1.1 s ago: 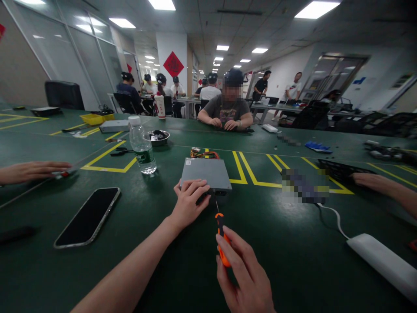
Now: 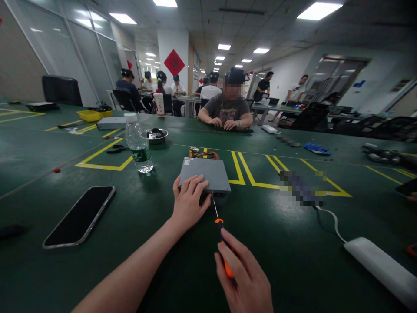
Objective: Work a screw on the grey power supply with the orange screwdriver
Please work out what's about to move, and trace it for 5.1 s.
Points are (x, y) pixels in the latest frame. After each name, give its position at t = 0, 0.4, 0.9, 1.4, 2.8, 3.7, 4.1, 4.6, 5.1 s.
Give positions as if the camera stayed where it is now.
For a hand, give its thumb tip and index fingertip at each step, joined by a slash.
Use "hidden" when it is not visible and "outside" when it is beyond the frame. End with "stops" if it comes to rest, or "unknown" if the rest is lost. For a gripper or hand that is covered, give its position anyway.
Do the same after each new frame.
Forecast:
orange and black screwdriver: (222, 234) (219, 235) (220, 234) (222, 236) (225, 235) (222, 233) (245, 240) (246, 237) (246, 235)
right hand: (224, 257)/(218, 246) (219, 258)/(217, 243) (226, 258)/(217, 239) (222, 251)/(220, 234) (231, 256)/(221, 233) (227, 251)/(221, 228) (248, 254)/(241, 233) (250, 250)/(244, 231) (249, 252)/(246, 233)

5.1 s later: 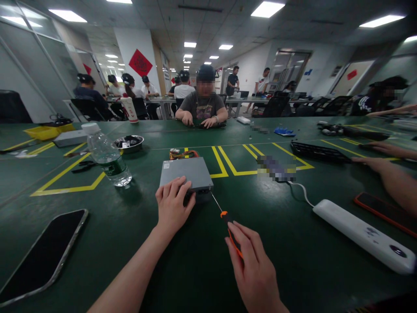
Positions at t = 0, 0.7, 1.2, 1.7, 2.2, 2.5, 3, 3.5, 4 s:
right hand: (233, 240)/(228, 222) (239, 242)/(235, 225) (237, 243)/(235, 225) (236, 244)/(233, 228) (236, 243)/(231, 227) (232, 245)/(222, 230) (234, 244)/(226, 228) (227, 239)/(223, 229) (218, 263)/(218, 246)

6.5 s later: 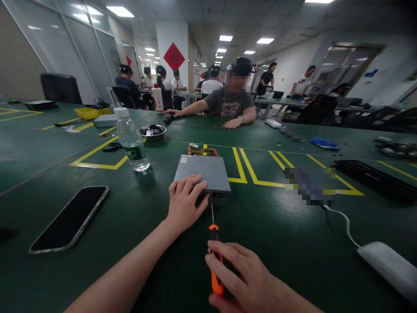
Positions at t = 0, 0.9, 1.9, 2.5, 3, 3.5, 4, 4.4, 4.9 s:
orange and black screwdriver: (214, 241) (210, 242) (210, 242) (212, 242) (234, 243) (237, 241) (232, 243) stops
right hand: (214, 298)/(208, 265) (209, 292)/(202, 269) (206, 298)/(199, 267) (210, 292)/(210, 271) (239, 294)/(235, 272) (246, 291)/(240, 269) (234, 291)/(230, 266) (234, 307)/(224, 266) (232, 299)/(224, 264)

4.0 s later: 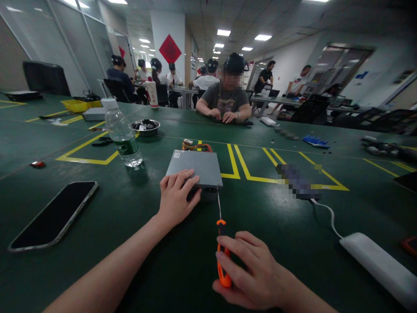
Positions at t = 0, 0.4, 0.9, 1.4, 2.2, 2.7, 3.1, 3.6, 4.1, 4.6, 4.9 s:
orange and black screwdriver: (222, 236) (219, 236) (220, 237) (220, 236) (219, 239) (216, 238) (220, 239) (219, 238) (214, 237) stops
right hand: (222, 282)/(218, 259) (221, 297)/(212, 259) (219, 290)/(213, 257) (218, 298)/(215, 254) (212, 294)/(219, 265) (215, 290)/(211, 262) (214, 290)/(218, 261) (217, 289)/(214, 257) (212, 284)/(208, 258) stops

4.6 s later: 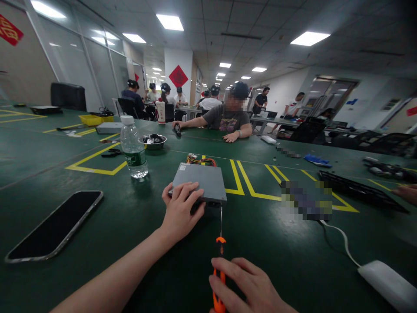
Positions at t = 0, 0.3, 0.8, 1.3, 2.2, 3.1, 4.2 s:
orange and black screwdriver: (220, 254) (221, 253) (222, 253) (226, 253) (214, 252) (207, 254) (208, 253)
right hand: (219, 308)/(213, 281) (221, 308)/(214, 280) (225, 295)/(215, 277) (225, 312)/(225, 278) (216, 305)/(217, 274) (204, 304)/(197, 281) (206, 304)/(205, 285)

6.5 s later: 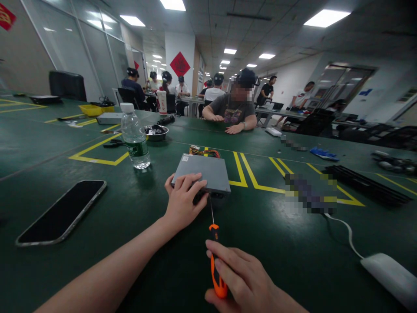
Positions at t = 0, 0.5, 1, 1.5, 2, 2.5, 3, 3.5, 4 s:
right hand: (214, 294)/(212, 268) (210, 302)/(210, 267) (213, 297)/(210, 263) (214, 296)/(208, 261) (214, 295)/(206, 263) (213, 294)/(207, 264) (215, 295)/(213, 261) (218, 300)/(216, 256) (217, 302)/(212, 258)

